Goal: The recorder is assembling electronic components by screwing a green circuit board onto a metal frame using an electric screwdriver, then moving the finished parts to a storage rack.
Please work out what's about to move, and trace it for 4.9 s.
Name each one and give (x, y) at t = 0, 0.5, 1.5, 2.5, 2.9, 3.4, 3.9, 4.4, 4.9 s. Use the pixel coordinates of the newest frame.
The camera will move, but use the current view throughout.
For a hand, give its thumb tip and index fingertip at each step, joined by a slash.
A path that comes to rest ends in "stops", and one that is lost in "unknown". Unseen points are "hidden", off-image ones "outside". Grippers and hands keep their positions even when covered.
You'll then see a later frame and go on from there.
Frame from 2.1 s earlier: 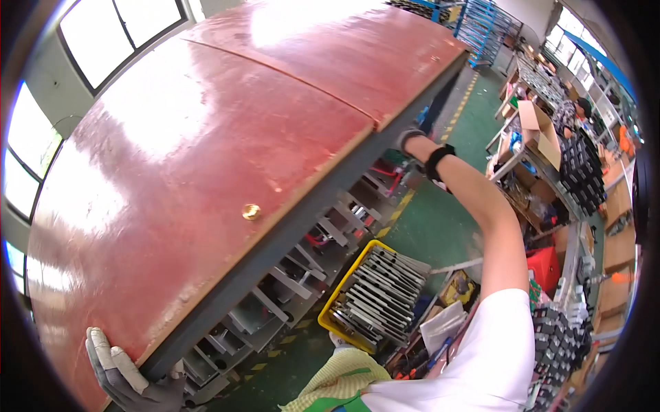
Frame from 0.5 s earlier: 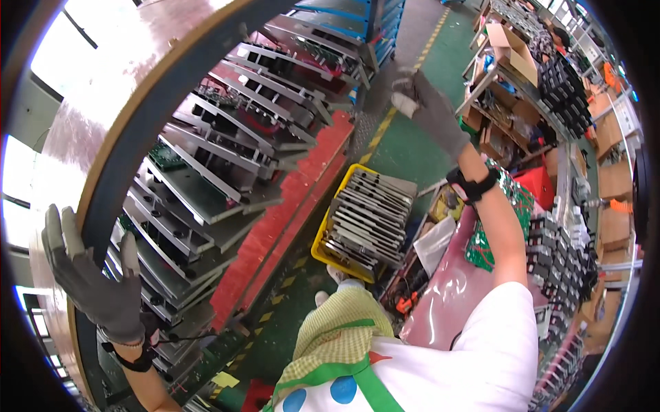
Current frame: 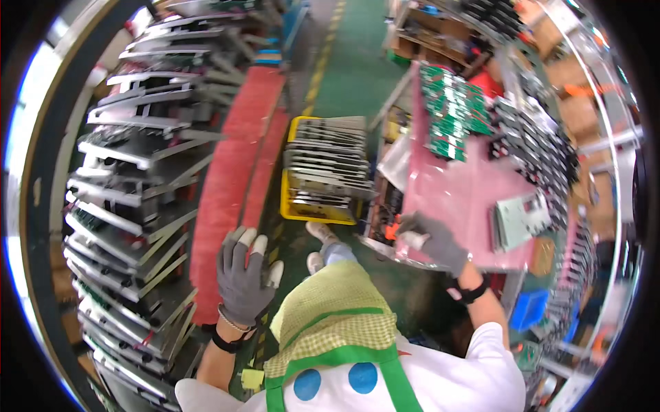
silver metal frame plate with cutout: (521, 219) (521, 219) (516, 215) (554, 284) (548, 298) (539, 294) (527, 302) (523, 299) (528, 300)
left hand: (275, 263)/(260, 239) (361, 270)/(365, 251) (525, 229)/(528, 202) (535, 302)/(542, 311) (531, 309)/(531, 322) (520, 312)/(523, 321) (509, 322)/(513, 331) (507, 318)/(509, 326) (513, 319)/(516, 327)
right hand: (403, 237)/(402, 223) (407, 310)/(409, 298) (475, 343)/(474, 343) (546, 320)/(541, 311) (532, 332)/(532, 325) (531, 324)/(532, 323) (530, 324)/(530, 324) (527, 325)/(527, 324) (536, 327)/(537, 326)

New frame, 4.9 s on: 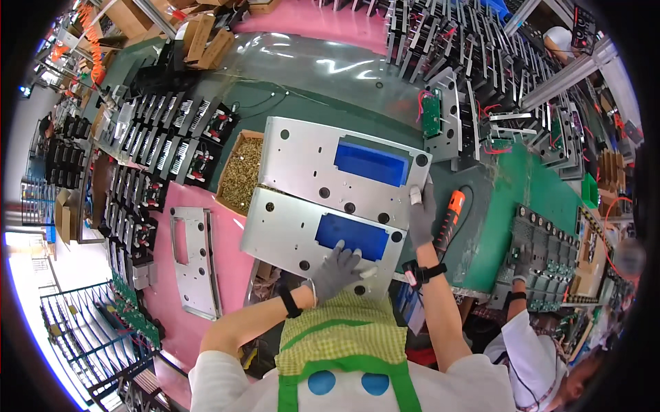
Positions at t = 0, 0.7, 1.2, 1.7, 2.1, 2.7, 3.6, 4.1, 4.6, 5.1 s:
silver metal frame plate with cutout: (320, 241) (322, 256) (324, 245) (327, 240) stops
silver metal frame plate with cutout: (343, 171) (332, 188) (344, 178) (345, 174) (348, 168) (346, 173) stops
green circuit board with red wire: hidden hidden hidden hidden hidden hidden (172, 340) (181, 334) (161, 323) (233, 345)
green circuit board with red wire: hidden hidden hidden hidden hidden hidden (162, 344) (181, 361) (170, 349) (231, 327)
left hand: (350, 275)/(373, 266) (351, 286)/(373, 279) (352, 281)/(380, 269) (354, 276)/(381, 264) (368, 273)/(379, 256) (174, 328)/(160, 333) (178, 345)/(177, 346) (180, 345)/(184, 344) (139, 351)/(140, 345) (205, 296)/(238, 293)
right hand: (417, 188)/(422, 171) (405, 194)/(402, 188) (416, 189)/(409, 185) (416, 194)/(419, 188) (415, 222)/(429, 201) (341, 256)/(343, 231) (199, 349)/(198, 335) (196, 347)/(194, 338) (178, 344)/(175, 338) (291, 384)/(275, 374)

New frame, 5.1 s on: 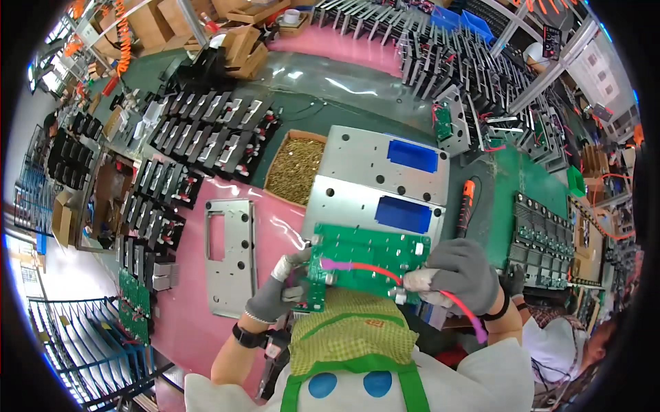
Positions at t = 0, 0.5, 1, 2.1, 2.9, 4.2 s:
green circuit board with red wire: (369, 260) (400, 253) (411, 222) (403, 216) stops
green circuit board with red wire: (310, 293) (324, 270) (335, 251) (360, 191) (426, 144) (413, 158)
left hand: (286, 258)/(316, 256) (382, 268)/(375, 247) (300, 242)/(313, 247) (298, 170)/(323, 172) (371, 146)/(372, 137) (384, 171)/(384, 157)
right hand: (416, 299)/(408, 284) (428, 247)/(428, 239) (434, 232)/(428, 234) (436, 226)/(440, 213) (442, 163)/(438, 151) (435, 168)/(432, 169)

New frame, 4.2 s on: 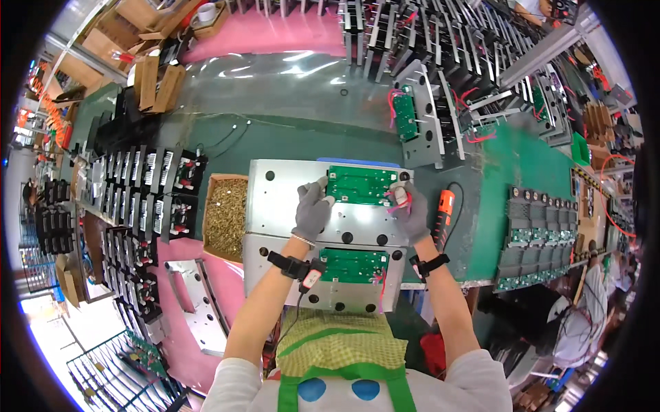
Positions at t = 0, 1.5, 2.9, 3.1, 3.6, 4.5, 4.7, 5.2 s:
orange and black electric screwdriver: (443, 216) (435, 220) (441, 401) (441, 401) (439, 402) (428, 351) (425, 350) (424, 356)
left hand: (329, 202)/(327, 181) (201, 220)/(206, 216) (358, 305)/(363, 318) (357, 307)/(362, 321) (347, 305)/(350, 310) (317, 263)/(323, 263) stops
right hand: (395, 191)/(392, 189) (413, 247)/(433, 238) outside/(468, 402) outside/(449, 405) (454, 404)/(436, 398) (414, 335)/(420, 326) (410, 347)/(425, 328) (406, 355)/(431, 335)

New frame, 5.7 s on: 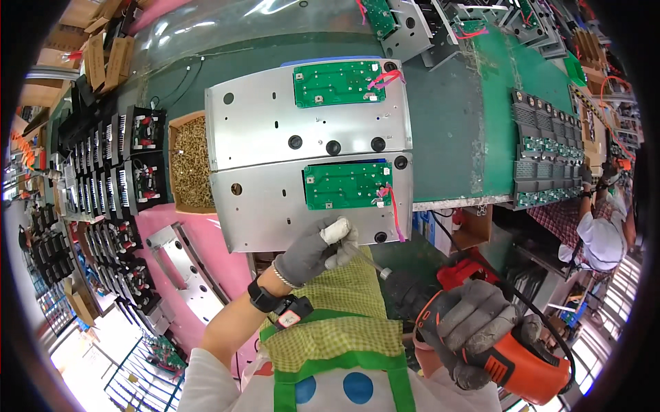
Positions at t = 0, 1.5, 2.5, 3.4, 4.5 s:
orange and black electric screwdriver: (483, 338) (480, 319) (471, 299) (483, 334) (481, 301)
left hand: (343, 222)/(354, 235) (365, 216)/(382, 232) (361, 200)/(379, 209) (377, 200)/(380, 184) (376, 210)/(373, 202)
right hand: (475, 381)/(489, 341) (479, 338)/(475, 308) (466, 295)/(448, 270) (476, 379)/(500, 345) (497, 312)/(498, 280)

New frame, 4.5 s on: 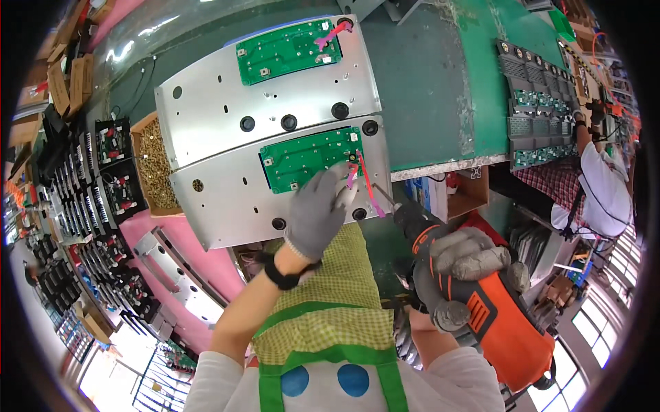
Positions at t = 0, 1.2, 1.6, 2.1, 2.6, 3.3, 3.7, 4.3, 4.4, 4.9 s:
orange and black electric screwdriver: (476, 294) (478, 314) (489, 285) (477, 280) (471, 278) (451, 277) (489, 298) (480, 375) (483, 367) (476, 379)
left hand: (349, 187)/(344, 177) (345, 207)/(358, 221) (260, 169)/(253, 151) (268, 168)/(266, 150) (265, 166)/(263, 151) (260, 177)/(265, 153) (265, 173)/(258, 156) (298, 198)/(316, 208) (307, 198)/(324, 206) (311, 190)/(327, 200)
right hand: (497, 305)/(498, 269) (480, 345)/(505, 307) (467, 298)/(505, 257) (453, 288)/(463, 243) (438, 290)/(460, 243) (427, 277)/(448, 229) (486, 313)/(514, 233) outside/(484, 382) outside/(502, 388) outside/(490, 382)

